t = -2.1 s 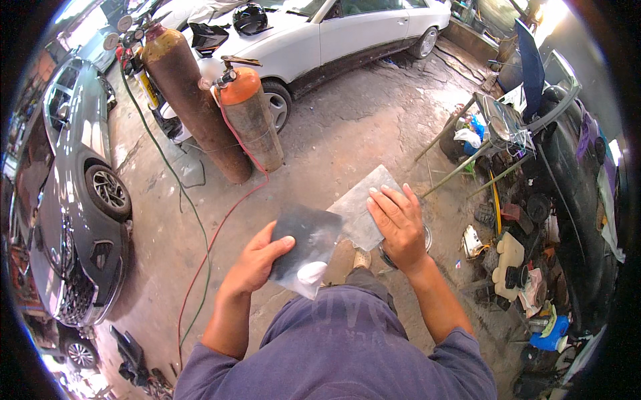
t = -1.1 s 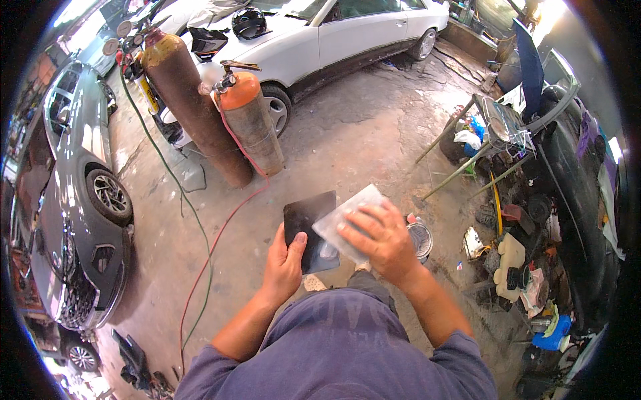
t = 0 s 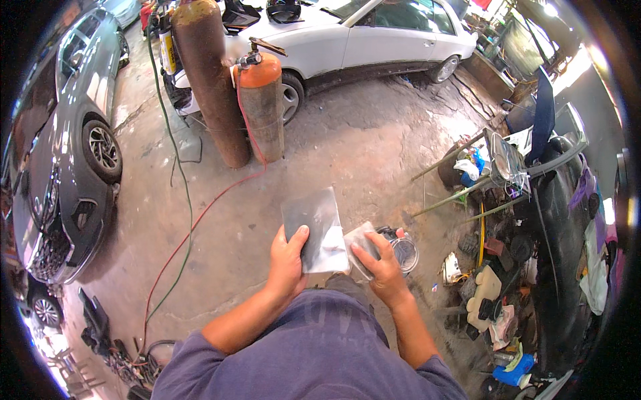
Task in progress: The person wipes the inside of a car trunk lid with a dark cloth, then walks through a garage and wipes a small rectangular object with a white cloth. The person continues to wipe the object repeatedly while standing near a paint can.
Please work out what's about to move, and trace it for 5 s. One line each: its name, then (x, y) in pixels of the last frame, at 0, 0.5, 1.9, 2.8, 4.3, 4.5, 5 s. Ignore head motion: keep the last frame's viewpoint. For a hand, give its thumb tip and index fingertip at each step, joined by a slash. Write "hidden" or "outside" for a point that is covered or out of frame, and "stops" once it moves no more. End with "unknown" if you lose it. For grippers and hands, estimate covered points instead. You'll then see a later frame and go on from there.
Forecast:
dark metal putty spreader: (314, 231) (313, 211) (382, 235) (362, 234) (330, 260) stops
light silver putty spreader: (363, 249) (394, 259) (382, 206) (358, 216) (322, 218) stops
red hardener tube: (399, 233) (399, 233) (399, 233) (396, 239) (378, 284) (374, 279) (375, 280)
left hand: (308, 227)/(310, 218) (306, 209)/(309, 203) (378, 228)/(375, 226) (361, 226)/(353, 228) (321, 259)/(328, 252) (319, 260)/(327, 257) (318, 261)/(324, 257)
right hand: (362, 265)/(357, 246) (393, 269)/(405, 237) (408, 218)/(391, 215) (398, 242)/(402, 239) (375, 261)/(366, 262) (367, 258)/(361, 259) (361, 271)/(361, 264)

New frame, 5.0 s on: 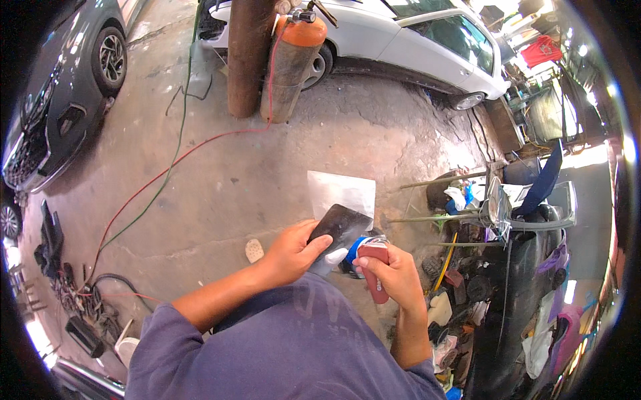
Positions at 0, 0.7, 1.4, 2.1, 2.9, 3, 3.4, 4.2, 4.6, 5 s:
dark metal putty spreader: (335, 238) (338, 243) (332, 256) (330, 257) (336, 263) (335, 263) (340, 267) (357, 248) (361, 231) (351, 229)
light silver putty spreader: (342, 196) (348, 200) (337, 208) (346, 209) (346, 212) (346, 212) (352, 216) (371, 210) (365, 200) (348, 202)
red hardener tube: (375, 272) (370, 275) (374, 267) (430, 298) (414, 294) (415, 295) (415, 279) (487, 243) (449, 231) (417, 220)
left hand: (328, 238)/(331, 234) (333, 247)/(336, 240) (326, 251)/(332, 245) (324, 250)/(330, 240) (329, 260)/(334, 254) (329, 260)/(333, 253) (334, 269)/(338, 257) (355, 241)/(358, 234) (360, 225)/(356, 218) (352, 224)/(343, 218)
right hand: (364, 260)/(363, 252) (362, 258)/(357, 255) (364, 264)/(360, 261) (379, 275)/(380, 259) (372, 268)/(365, 266) (371, 269)/(364, 266) (370, 271)/(364, 269) (418, 250)/(411, 241) (417, 239)/(417, 238) (383, 239)/(383, 239)

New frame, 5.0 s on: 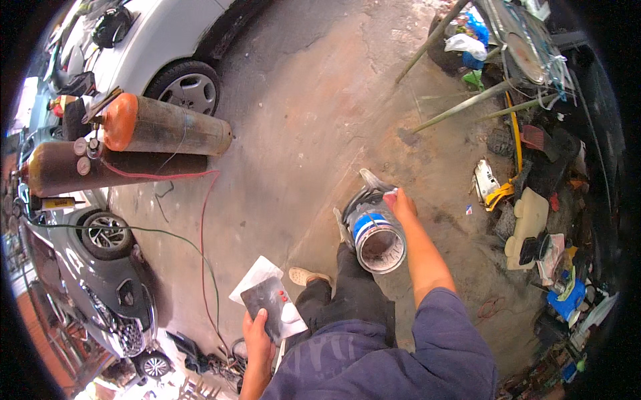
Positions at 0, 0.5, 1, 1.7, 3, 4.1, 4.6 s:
dark metal putty spreader: (273, 309) (273, 301) (256, 333) (231, 370) (130, 348) (135, 359) (129, 353)
light silver putty spreader: (255, 277) (256, 269) (223, 314) (203, 364) (129, 341) (128, 347) (132, 353)
red hardener tube: (391, 196) (375, 194) (374, 267) hidden hidden hidden hidden
left hand: (264, 311)/(262, 299) (264, 304)/(264, 295) (249, 339)/(247, 327) (228, 375)/(224, 365) (132, 354)/(132, 345) (134, 363)/(132, 356) (132, 360)/(129, 351)
right hand: (393, 201)/(396, 196) (383, 197)/(381, 192) (353, 263)/(357, 259) (298, 290)/(296, 273) (139, 340)/(132, 348) (136, 346)/(132, 356) (142, 355)/(139, 363)

